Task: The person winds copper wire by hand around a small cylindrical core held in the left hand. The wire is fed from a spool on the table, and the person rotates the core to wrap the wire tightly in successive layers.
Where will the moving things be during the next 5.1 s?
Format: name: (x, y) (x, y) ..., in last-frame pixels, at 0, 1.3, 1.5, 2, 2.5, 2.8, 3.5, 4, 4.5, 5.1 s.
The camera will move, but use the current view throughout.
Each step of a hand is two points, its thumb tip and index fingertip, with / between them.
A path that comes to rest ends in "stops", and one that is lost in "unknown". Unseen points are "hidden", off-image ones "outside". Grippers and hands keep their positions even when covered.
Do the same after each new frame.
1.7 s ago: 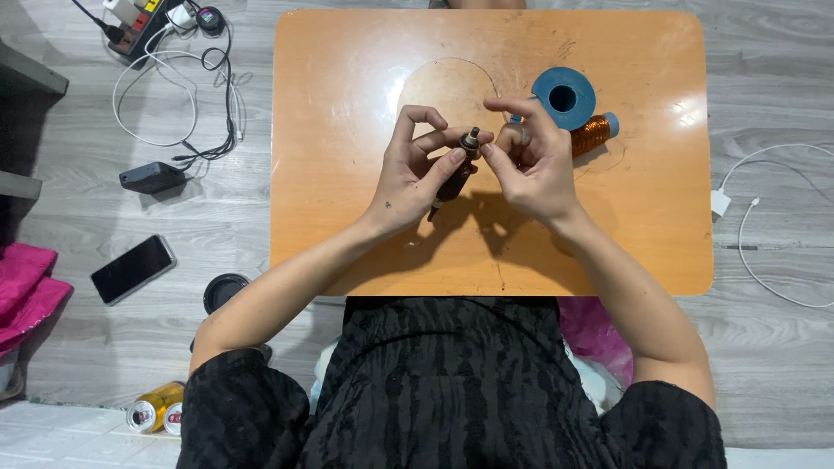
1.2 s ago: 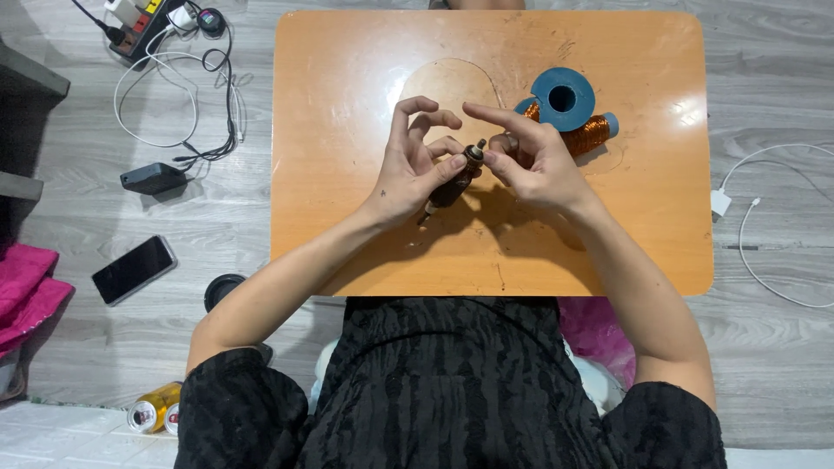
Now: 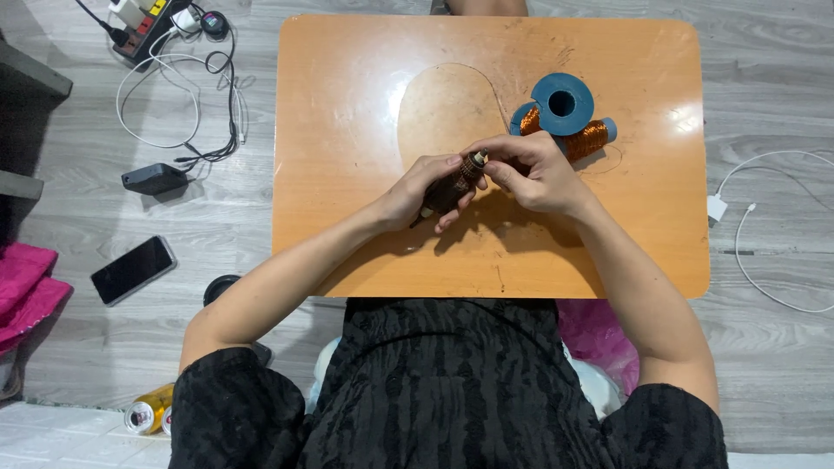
dark cylindrical motor armature core: (450, 188) (458, 164) (468, 159) (465, 157) (463, 158) (460, 164) (451, 171) stops
left hand: (457, 156)/(478, 177) (463, 160)/(478, 171) (465, 164)/(478, 170) (468, 162)/(481, 163) (466, 161)/(476, 168) (462, 159)/(471, 174) (454, 156)/(460, 180) (457, 156)/(460, 182) (452, 152)/(465, 169) (450, 152)/(466, 165)
right hand: (484, 160)/(466, 151) (493, 157)/(469, 138) (508, 157)/(487, 133) (501, 155)/(480, 132) (501, 156)/(479, 134) (491, 156)/(469, 138) (478, 155)/(456, 138) (476, 156)/(453, 137) (472, 156)/(455, 132) (471, 157)/(472, 156)

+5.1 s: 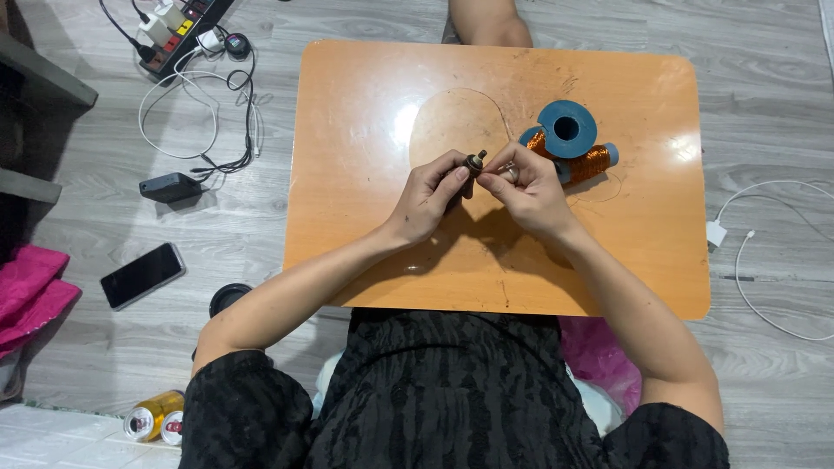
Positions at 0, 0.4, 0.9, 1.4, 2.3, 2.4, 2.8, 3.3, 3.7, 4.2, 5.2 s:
left hand: (464, 168)/(478, 182) (469, 170)/(482, 178) (467, 170)/(479, 187) (467, 174)/(474, 193) (466, 197)/(466, 180) (465, 197)/(466, 178) (468, 195)/(471, 173) (471, 193)/(475, 171) (470, 191)/(475, 169) stops

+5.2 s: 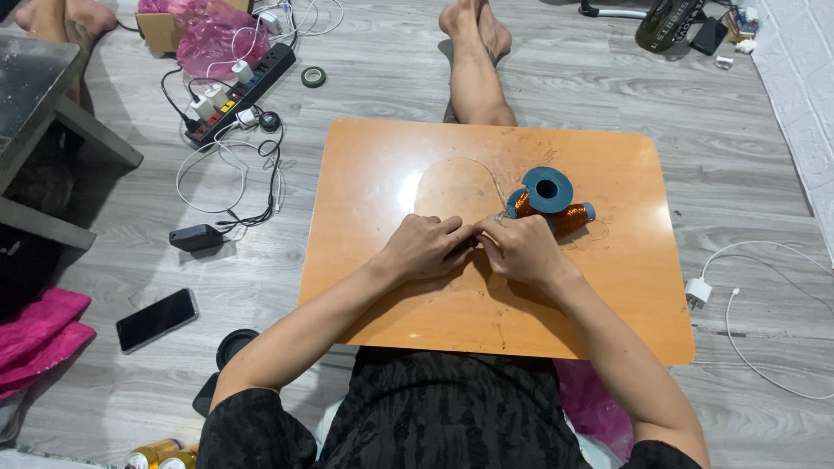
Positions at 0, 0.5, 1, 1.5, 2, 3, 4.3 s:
dark cylindrical motor armature core: (463, 245) (461, 240) (453, 227) (453, 225) (452, 222) (451, 219) (445, 238)
left hand: (464, 248)/(468, 229) (459, 240)/(463, 219) (460, 222)/(453, 214) (457, 220)/(455, 210) (456, 218)/(457, 207) (454, 217)/(453, 209) (450, 212)/(455, 214)
right hand: (481, 233)/(481, 233) (480, 227)/(475, 225) (482, 224)/(474, 225) (485, 223)/(476, 224) (485, 225)/(473, 223) (483, 227)/(469, 218) (485, 225)/(459, 209)

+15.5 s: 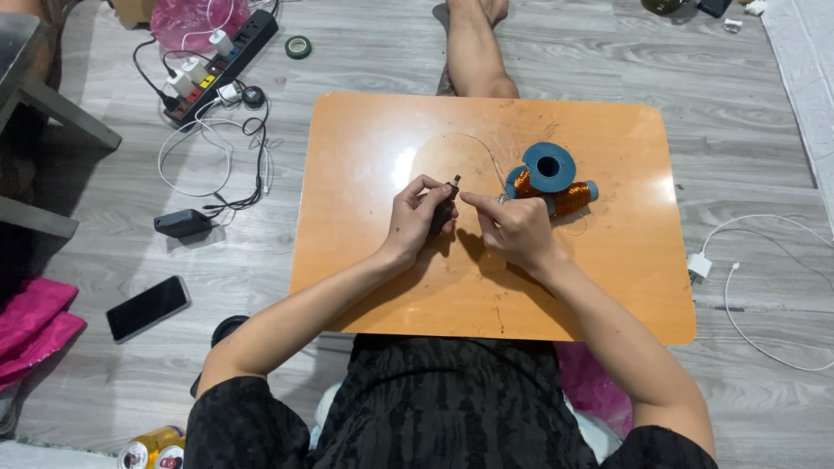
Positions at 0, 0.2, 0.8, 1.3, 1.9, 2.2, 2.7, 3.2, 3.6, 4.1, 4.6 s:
right hand: (488, 200)/(463, 196) (487, 201)/(463, 196) (483, 200)/(459, 193) (482, 201)/(459, 194) (483, 203)/(459, 194) (485, 202)/(458, 194) (496, 201)/(466, 192) (492, 203)/(462, 195) (492, 204)/(464, 197) (476, 205)/(464, 201) (470, 205)/(468, 201)

